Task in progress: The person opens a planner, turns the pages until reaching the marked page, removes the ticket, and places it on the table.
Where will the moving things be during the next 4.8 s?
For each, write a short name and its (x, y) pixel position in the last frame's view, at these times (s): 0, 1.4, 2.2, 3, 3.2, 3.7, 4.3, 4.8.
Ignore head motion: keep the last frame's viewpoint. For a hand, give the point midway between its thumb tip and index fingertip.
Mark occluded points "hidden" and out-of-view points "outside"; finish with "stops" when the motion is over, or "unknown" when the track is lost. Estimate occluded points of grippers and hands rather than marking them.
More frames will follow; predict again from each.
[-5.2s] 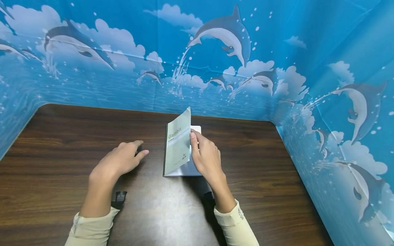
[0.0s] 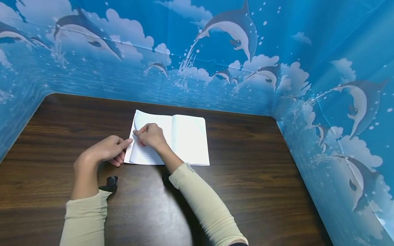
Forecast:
left hand: (124, 149) (123, 157) (124, 157) (124, 157) (124, 156) (124, 156) (124, 156) (124, 150)
right hand: (132, 134) (193, 123) (192, 126) (197, 118) (196, 115) (183, 107) (150, 106) (136, 118)

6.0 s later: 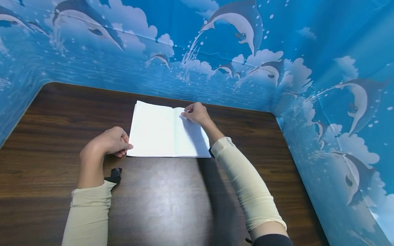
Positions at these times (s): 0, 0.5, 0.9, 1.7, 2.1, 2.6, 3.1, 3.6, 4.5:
right hand: (177, 112) (192, 122) (191, 121) (191, 118) (202, 115) (199, 116) (187, 107) (157, 103) (134, 122)

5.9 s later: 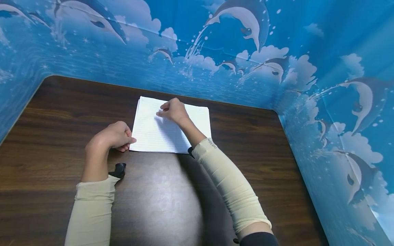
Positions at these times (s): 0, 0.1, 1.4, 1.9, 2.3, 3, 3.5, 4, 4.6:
right hand: (155, 112) (159, 111) (195, 117) (198, 115) (198, 121) (202, 116) (194, 105) (164, 100) (142, 113)

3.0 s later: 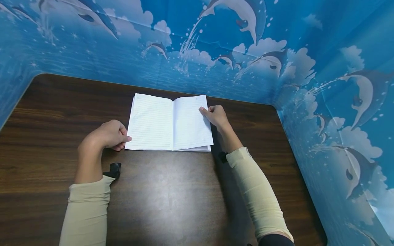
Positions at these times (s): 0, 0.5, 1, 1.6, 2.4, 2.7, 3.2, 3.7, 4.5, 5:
right hand: (199, 112) (190, 101) (158, 97) (137, 111) (131, 119) (131, 119) (143, 112) (176, 107) (191, 115) (190, 115)

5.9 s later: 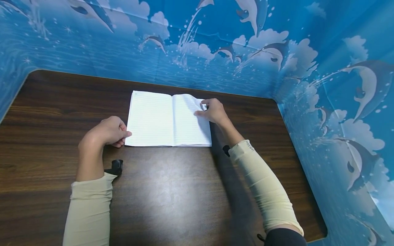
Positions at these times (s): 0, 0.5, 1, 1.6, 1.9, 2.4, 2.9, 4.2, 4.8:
right hand: (194, 108) (201, 106) (195, 98) (169, 90) (154, 90) (132, 101) (129, 114) (147, 101) (184, 102)

